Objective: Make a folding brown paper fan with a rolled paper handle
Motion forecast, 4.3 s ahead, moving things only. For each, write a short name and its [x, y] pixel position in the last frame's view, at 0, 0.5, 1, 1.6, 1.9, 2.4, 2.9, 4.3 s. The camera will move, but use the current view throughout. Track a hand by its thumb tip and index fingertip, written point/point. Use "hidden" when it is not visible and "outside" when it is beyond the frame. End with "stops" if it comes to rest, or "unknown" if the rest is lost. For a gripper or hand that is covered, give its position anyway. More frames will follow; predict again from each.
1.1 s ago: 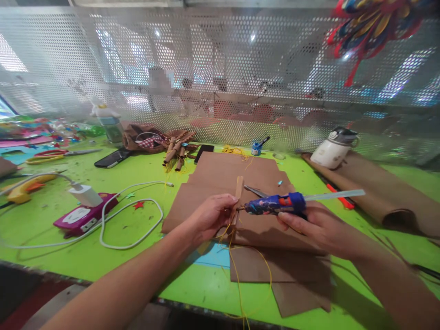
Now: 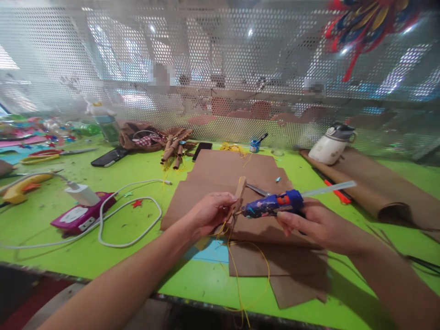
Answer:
blue hot glue gun: [278, 204] [276, 206] [277, 202] [275, 198] [273, 200] [271, 206] [274, 198] [299, 176]
right hand: [278, 216]/[285, 232] [277, 220]/[282, 234] [279, 213]/[284, 226] [276, 208]/[285, 227] [273, 208]/[278, 224] [272, 216]/[280, 235] [274, 206]/[276, 222] [296, 181]/[297, 178]

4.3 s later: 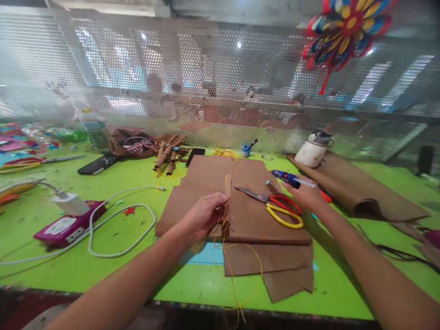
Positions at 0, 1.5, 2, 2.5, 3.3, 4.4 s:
left hand: [231, 198]/[228, 204] [234, 197]/[231, 203] [242, 206]/[237, 201] [235, 202]/[237, 199] [237, 201]/[234, 204] [227, 196]/[230, 203]
right hand: [284, 183]/[285, 181] [235, 211]/[236, 220] [236, 211]/[239, 222] [237, 212]/[238, 221] [235, 214]/[236, 225] [251, 199]/[252, 209]

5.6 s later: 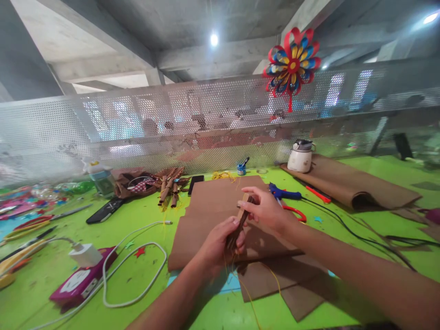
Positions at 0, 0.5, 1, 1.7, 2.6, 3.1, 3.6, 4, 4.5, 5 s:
pleated brown paper fan: [239, 221] [243, 221] [243, 226] [245, 222] [243, 224] [239, 221] [240, 225] [230, 221] [202, 206] [209, 206]
yellow string: [237, 272] [240, 273] [244, 278] [244, 274] [242, 268] [246, 250] [280, 231] [295, 199] [236, 250] [224, 266]
left hand: [239, 220]/[244, 227] [246, 225]/[245, 229] [250, 226]/[252, 235] [246, 221]/[253, 228] [246, 220]/[246, 220] [246, 226]/[248, 224] [242, 231]/[252, 232] [233, 225]/[243, 227] [203, 198]/[209, 199] [213, 199]/[216, 200]
right hand: [240, 202]/[241, 191] [248, 199]/[241, 194] [252, 197]/[246, 194] [248, 202]/[246, 190] [247, 204]/[245, 193] [258, 189]/[248, 186] [263, 190]/[258, 197] [288, 166]/[285, 171] [274, 183]/[275, 185] [228, 253]/[220, 243]

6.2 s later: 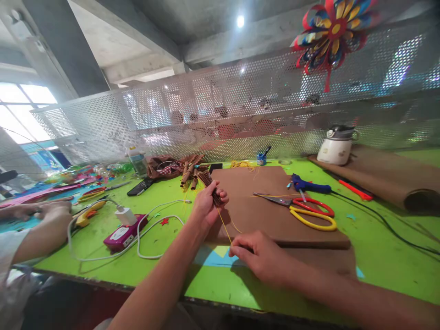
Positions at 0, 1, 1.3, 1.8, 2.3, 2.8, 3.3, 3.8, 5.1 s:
pleated brown paper fan: [211, 187] [214, 186] [216, 190] [217, 197] [220, 203] [215, 202] [213, 205] [214, 203] [212, 207]
yellow string: [226, 229] [226, 223] [224, 228] [224, 226] [225, 227] [222, 233] [222, 236] stops
left hand: [217, 182]/[218, 183] [212, 181]/[223, 183] [214, 185]/[220, 184] [220, 192]/[220, 192] [220, 191]/[223, 192] [208, 182]/[216, 186] [205, 184]/[209, 189] [208, 184]/[209, 189] [206, 185]/[206, 187]
right hand: [232, 250]/[230, 263] [234, 241]/[236, 251] [231, 247]/[231, 255] [225, 261]/[226, 271] [223, 265]/[224, 276] [220, 277]/[226, 291] [224, 285]/[221, 304] [226, 303]/[225, 323] [221, 290]/[222, 306]

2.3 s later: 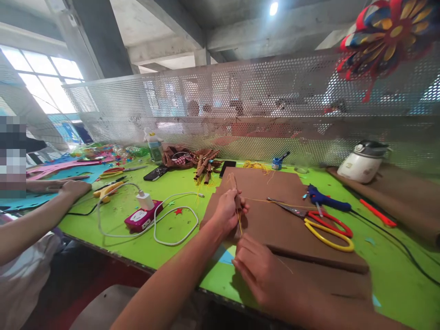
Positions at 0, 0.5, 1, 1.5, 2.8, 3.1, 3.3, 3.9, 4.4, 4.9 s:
pleated brown paper fan: [236, 202] [231, 200] [228, 202] [229, 201] [226, 204] [226, 205] [222, 201] [220, 194] [230, 198] [225, 197]
yellow string: [241, 226] [238, 232] [237, 235] [238, 235] [235, 236] [235, 238] [230, 240] [219, 238] [233, 234] [236, 229]
left hand: [236, 190]/[240, 191] [226, 179]/[233, 184] [222, 180]/[226, 186] [224, 181]/[227, 187] [222, 182]/[223, 183] [223, 182]/[221, 183] [217, 181]/[215, 182] [218, 176]/[220, 177] [225, 172]/[231, 174] [223, 178]/[226, 177]
right hand: [238, 263]/[239, 274] [237, 275]/[243, 289] [239, 283]/[235, 299] [242, 300]/[240, 318] [236, 287]/[236, 301] [239, 301]/[237, 320] [236, 319]/outside [242, 305]/[254, 309] [239, 241]/[232, 238] [249, 269]/[247, 285]

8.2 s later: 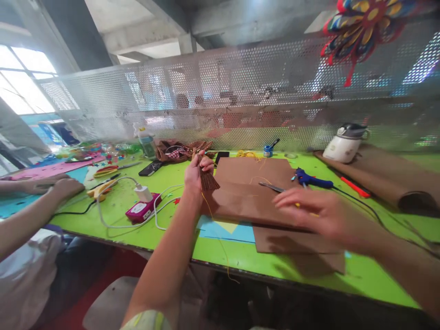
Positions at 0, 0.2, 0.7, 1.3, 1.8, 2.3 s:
pleated brown paper fan: [206, 175] [207, 177] [212, 182] [214, 186] [224, 194] [230, 197]
yellow string: [217, 229] [211, 216] [212, 212] [217, 219] [237, 210] [252, 170]
left hand: [199, 155]/[202, 154] [200, 152]/[203, 151] [203, 157]/[205, 158] [208, 154]/[229, 158] [236, 191]/[251, 183] [243, 188]/[250, 187]
right hand: [289, 210]/[281, 210] [224, 229]/[218, 215] [216, 236]/[217, 252] [253, 244]/[250, 252] [255, 186]/[246, 160] [266, 172]/[265, 176]

